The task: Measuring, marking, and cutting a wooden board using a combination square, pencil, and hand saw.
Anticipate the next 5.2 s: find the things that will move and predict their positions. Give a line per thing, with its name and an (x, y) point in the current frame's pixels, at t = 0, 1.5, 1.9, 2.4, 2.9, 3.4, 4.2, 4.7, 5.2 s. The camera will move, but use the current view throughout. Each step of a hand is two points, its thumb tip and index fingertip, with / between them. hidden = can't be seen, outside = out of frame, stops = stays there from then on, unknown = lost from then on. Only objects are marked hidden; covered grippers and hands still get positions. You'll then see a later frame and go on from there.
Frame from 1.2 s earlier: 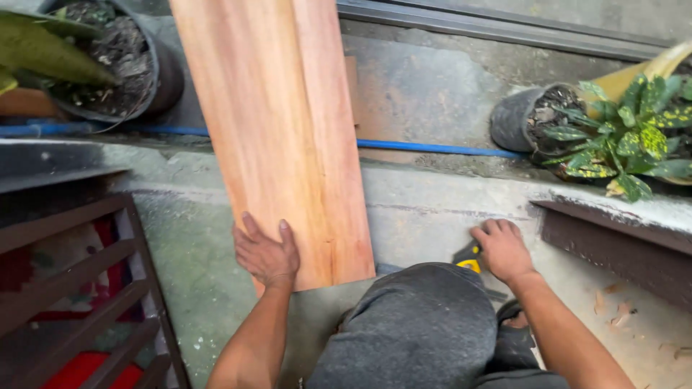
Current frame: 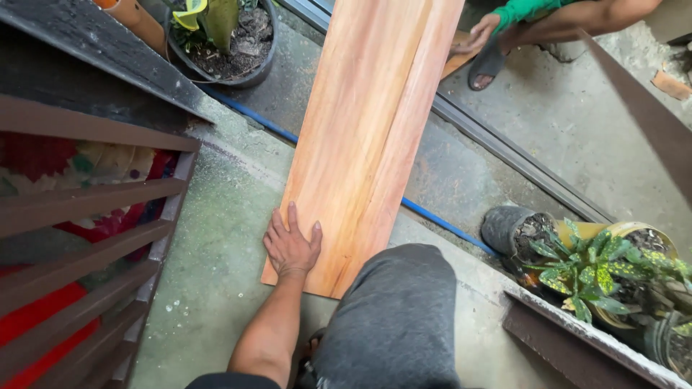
hand saw with yellow and gray handle: hidden (586, 181) (523, 193) (430, 124) (367, 106) (360, 116) (357, 122) (353, 106) (350, 106)
left hand: (317, 225)/(290, 203) (313, 237)/(297, 211) (316, 240)/(300, 215) (296, 87)/(298, 89) (310, 60)/(312, 58) (312, 53)/(313, 51) stops

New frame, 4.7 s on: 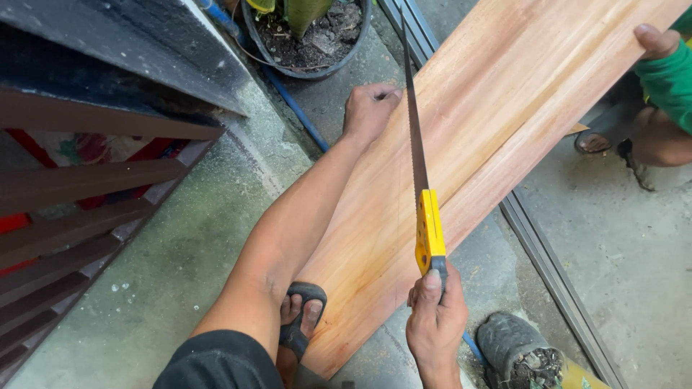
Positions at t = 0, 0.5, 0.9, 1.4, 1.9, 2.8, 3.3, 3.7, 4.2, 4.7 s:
hand saw with yellow and gray handle: (423, 182) (419, 178) (421, 182) (419, 185) (419, 167) (414, 148) (413, 157) (414, 166) (417, 162) (414, 133)
right hand: (432, 278)/(424, 264) (425, 272)/(421, 259) (432, 278)/(426, 264) (428, 279)/(424, 265) (427, 256)/(422, 243) (424, 233)/(421, 224) (421, 241)/(419, 232) (423, 254)/(421, 245) (424, 249)/(424, 237) (425, 218)/(422, 213)

